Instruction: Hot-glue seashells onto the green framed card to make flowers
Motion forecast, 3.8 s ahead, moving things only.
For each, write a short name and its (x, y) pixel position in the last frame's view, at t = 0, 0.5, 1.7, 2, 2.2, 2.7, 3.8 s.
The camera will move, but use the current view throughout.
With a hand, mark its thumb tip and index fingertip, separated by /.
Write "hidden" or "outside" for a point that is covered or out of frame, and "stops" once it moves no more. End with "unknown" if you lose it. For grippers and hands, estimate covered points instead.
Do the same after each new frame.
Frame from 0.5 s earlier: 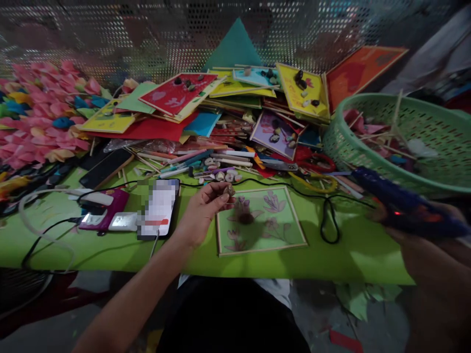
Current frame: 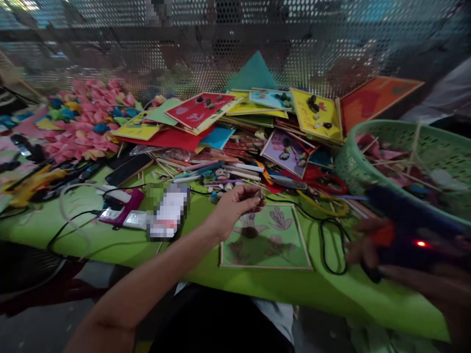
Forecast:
blue hot glue gun: (416, 224) (332, 221) (322, 223) stops
dark brown seashell: (260, 196) (258, 197) (264, 205) stops
left hand: (264, 199)/(259, 191) (261, 199)/(256, 192) (269, 209)/(265, 198) stops
right hand: (369, 256)/(364, 236) (318, 239)/(304, 215) (307, 242)/(317, 241) (307, 240)/(313, 239) (306, 241)/(314, 239) (307, 236)/(313, 236) (306, 238)/(310, 233)

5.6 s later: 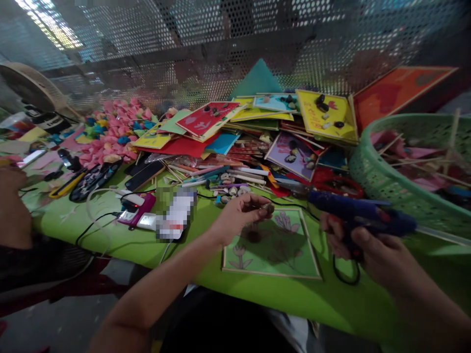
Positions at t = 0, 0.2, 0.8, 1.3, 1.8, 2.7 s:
blue hot glue gun: (361, 213) (378, 209) (403, 210) (405, 209) (408, 208) (417, 206)
dark brown seashell: (269, 209) (277, 216) hidden hidden hidden hidden
left hand: (273, 212)/(268, 205) (282, 221)/(280, 214) (288, 235)/(295, 234) (291, 233)/(296, 232) (296, 234)/(298, 233) (287, 233)/(291, 226)
right hand: (341, 227)/(330, 235) (369, 225)/(348, 234) (391, 222)/(359, 225) (397, 223)/(366, 228) (397, 222)/(368, 229) (403, 217)/(369, 221)

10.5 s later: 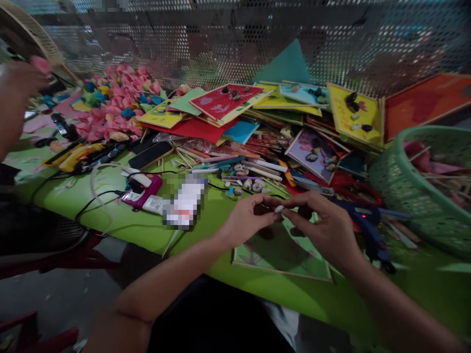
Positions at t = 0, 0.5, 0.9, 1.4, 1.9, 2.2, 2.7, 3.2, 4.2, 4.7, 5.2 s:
left hand: (289, 216)/(282, 207) (285, 204)/(278, 200) (285, 215)/(276, 204) (284, 214)/(276, 203) (283, 209)/(283, 203) (284, 211)/(283, 203) (284, 209)/(275, 211) (279, 211)/(274, 210) (279, 212)/(273, 212) (279, 211)/(275, 210) (284, 212)/(278, 210)
right hand: (284, 210)/(285, 207) (290, 220)/(297, 241) (280, 213)/(285, 210) (285, 211)/(282, 208) (281, 212)/(284, 209) (280, 213)/(282, 211) (281, 215)/(279, 207) (279, 214)/(278, 207) (279, 218)/(280, 212) stops

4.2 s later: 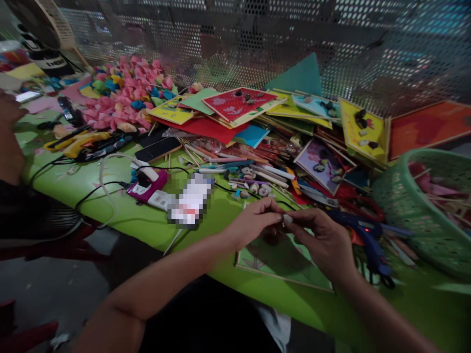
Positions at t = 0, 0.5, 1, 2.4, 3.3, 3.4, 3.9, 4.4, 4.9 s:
small white seashell: (287, 220) (288, 219) (290, 220) (290, 244) (292, 250) (291, 250) (288, 256) stops
left hand: (289, 218)/(281, 217) (290, 218)/(283, 216) (296, 219)/(287, 216) (298, 249)/(287, 239) (294, 262)/(285, 248) (294, 268)/(286, 249) (292, 278)/(281, 252) (294, 271)/(280, 248) (292, 266)/(279, 247)
right hand: (287, 224)/(288, 219) (288, 222)/(290, 218) (289, 223)/(292, 219) (289, 250)/(294, 237) (293, 257)/(293, 241) (292, 257)/(293, 241) (289, 263)/(291, 247) stops

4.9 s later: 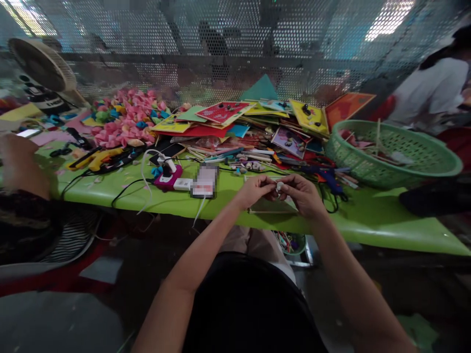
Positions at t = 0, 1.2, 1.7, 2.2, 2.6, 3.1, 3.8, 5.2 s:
right hand: (280, 186)/(280, 184) (279, 187)/(279, 185) (279, 188)/(279, 184) (277, 189)/(281, 182) (278, 188)/(281, 180) (281, 185)/(283, 197) stops

